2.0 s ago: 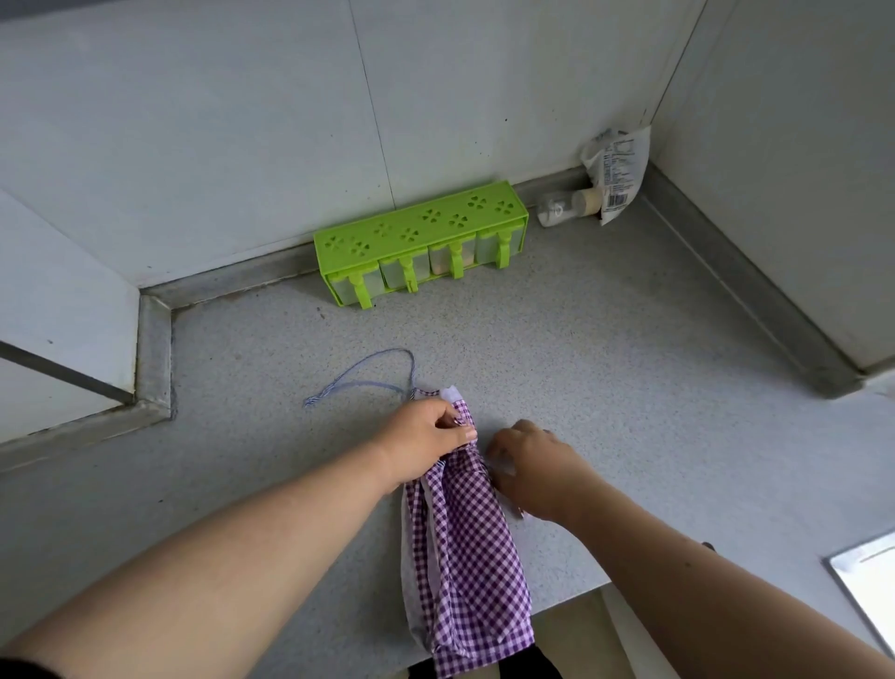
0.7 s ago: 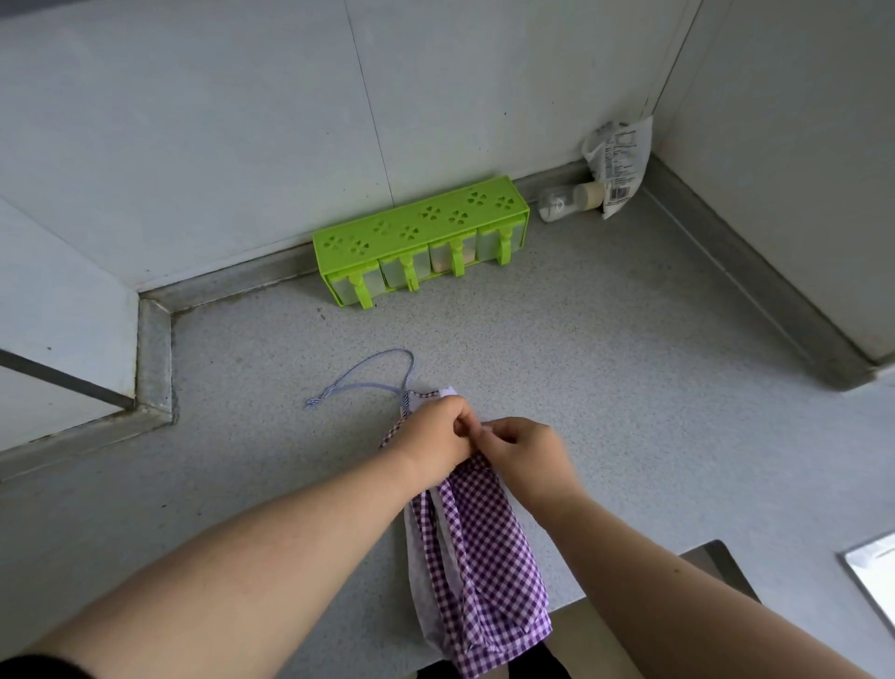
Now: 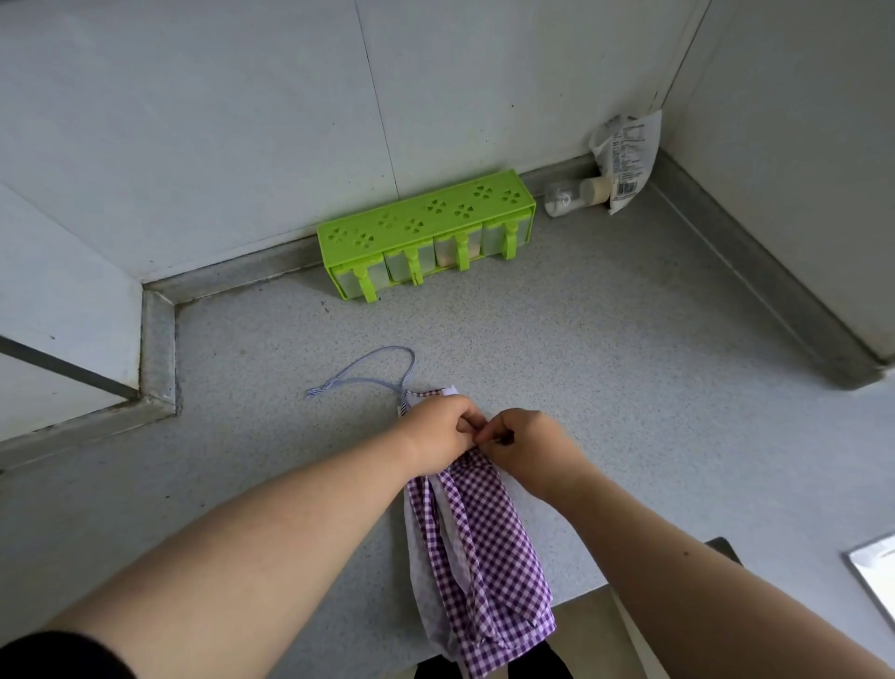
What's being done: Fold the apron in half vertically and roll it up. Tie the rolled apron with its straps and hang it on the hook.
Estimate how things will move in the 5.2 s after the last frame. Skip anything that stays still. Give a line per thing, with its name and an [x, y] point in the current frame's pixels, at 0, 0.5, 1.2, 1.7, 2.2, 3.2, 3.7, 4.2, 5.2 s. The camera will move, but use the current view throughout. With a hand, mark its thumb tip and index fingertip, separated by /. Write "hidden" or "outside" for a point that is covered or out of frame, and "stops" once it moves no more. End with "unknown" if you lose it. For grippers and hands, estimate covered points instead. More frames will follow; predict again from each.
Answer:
purple checkered apron: [475, 532] [480, 536] [481, 536] [477, 533] [471, 525] [453, 529] [360, 540] [319, 515] [351, 521]
left hand: [472, 435]/[485, 429] [470, 428]/[488, 429] [474, 431]/[476, 437] [460, 430]/[448, 433] [396, 387]/[395, 411] [361, 400]/[360, 413] [248, 371]/[250, 410] [171, 309]/[168, 388] [211, 292]/[275, 254]
right hand: [484, 443]/[479, 445] [493, 439]/[494, 436] [486, 440]/[493, 443] [488, 451]/[495, 458] [488, 412]/[478, 404] [367, 392]/[372, 410] [306, 382]/[306, 428] [299, 315]/[294, 319] [234, 359]/[242, 382]

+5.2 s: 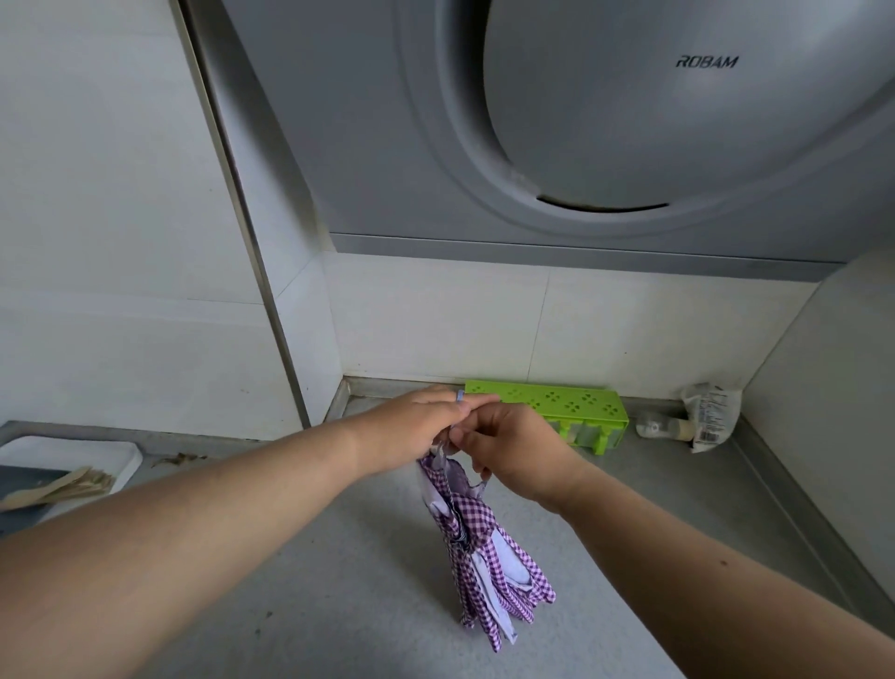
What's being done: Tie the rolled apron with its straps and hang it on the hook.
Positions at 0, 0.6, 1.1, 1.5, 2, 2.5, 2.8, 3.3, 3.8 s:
purple checkered apron: [480, 546] [480, 547] [489, 542] [486, 550] [483, 554] [481, 560] [476, 559] [480, 566] [485, 576]
left hand: [468, 398]/[500, 393] [464, 438]/[452, 444] [474, 421]/[471, 438] [467, 428]/[465, 444] [455, 441]/[459, 456] [453, 446]/[453, 460] [439, 448]/[444, 453] [437, 436]/[458, 446] [459, 463]/[473, 470]
right hand: [454, 432]/[451, 445] [468, 425]/[471, 431] [484, 440]/[469, 434] [487, 414]/[481, 433] [481, 458]/[469, 432] [468, 435]/[473, 448] [473, 432]/[472, 447] [480, 444]/[468, 442] [477, 449]/[464, 449]

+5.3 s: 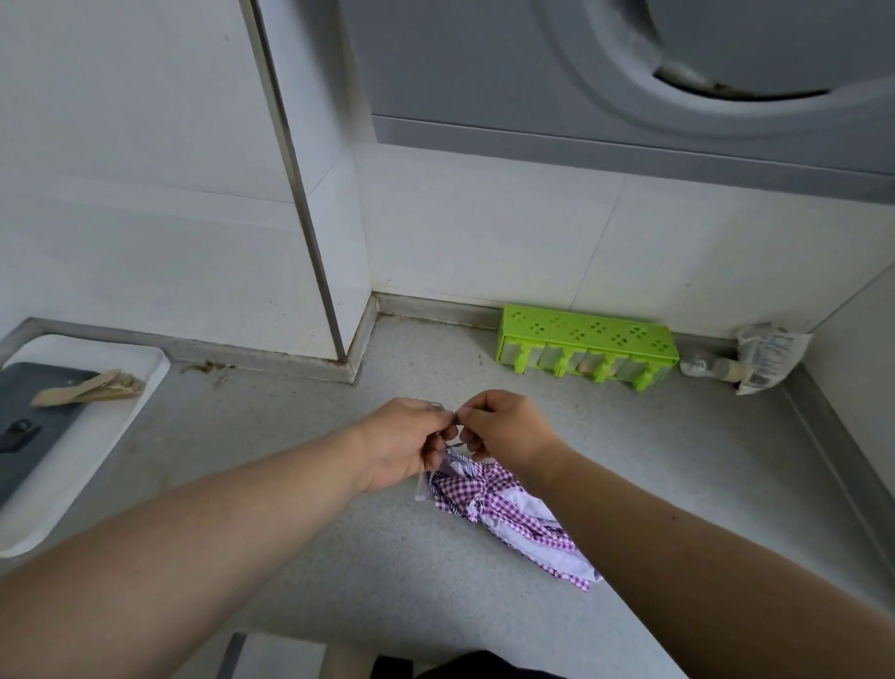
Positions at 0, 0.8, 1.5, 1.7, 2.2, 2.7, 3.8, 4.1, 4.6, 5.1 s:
purple checkered apron: [510, 515] [515, 515] [508, 515] [492, 511] [495, 510] [467, 433] [193, 457] [76, 363] outside outside
left hand: [450, 420]/[456, 429] [456, 412]/[458, 428] [400, 391]/[396, 407] [385, 374]/[385, 390] [422, 348]/[427, 364] [487, 369]/[471, 350] [239, 235]/[215, 308] outside/[135, 118] outside unknown
right hand: [465, 412]/[462, 424] [479, 421]/[470, 421] [456, 437]/[459, 437] [458, 451]/[452, 442] [444, 440]/[447, 421] [479, 325]/[463, 320] [304, 196]/[306, 214] outside outside unknown

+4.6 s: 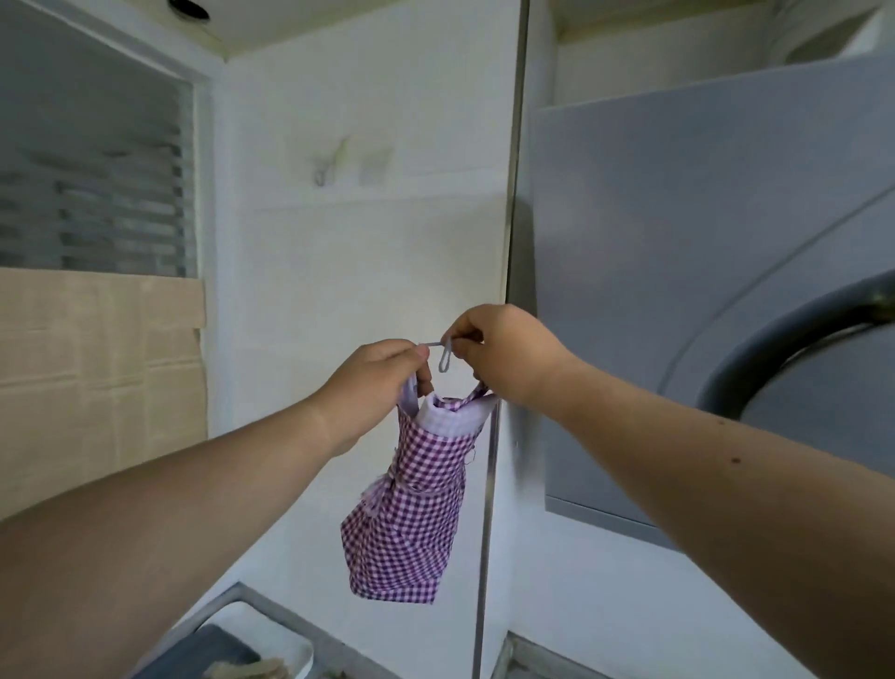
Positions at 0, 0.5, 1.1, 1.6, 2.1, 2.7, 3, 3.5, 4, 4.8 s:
purple checkered apron: [415, 497] [355, 384] [309, 295] [308, 304] [307, 312] [302, 307] [312, 319] [308, 319] [304, 318] [296, 315]
left hand: [420, 349]/[425, 387] [358, 267]/[368, 284] [302, 195]/[309, 197] unknown
right hand: [463, 341]/[453, 352] [374, 252]/[383, 266] [320, 176]/[330, 182] unknown

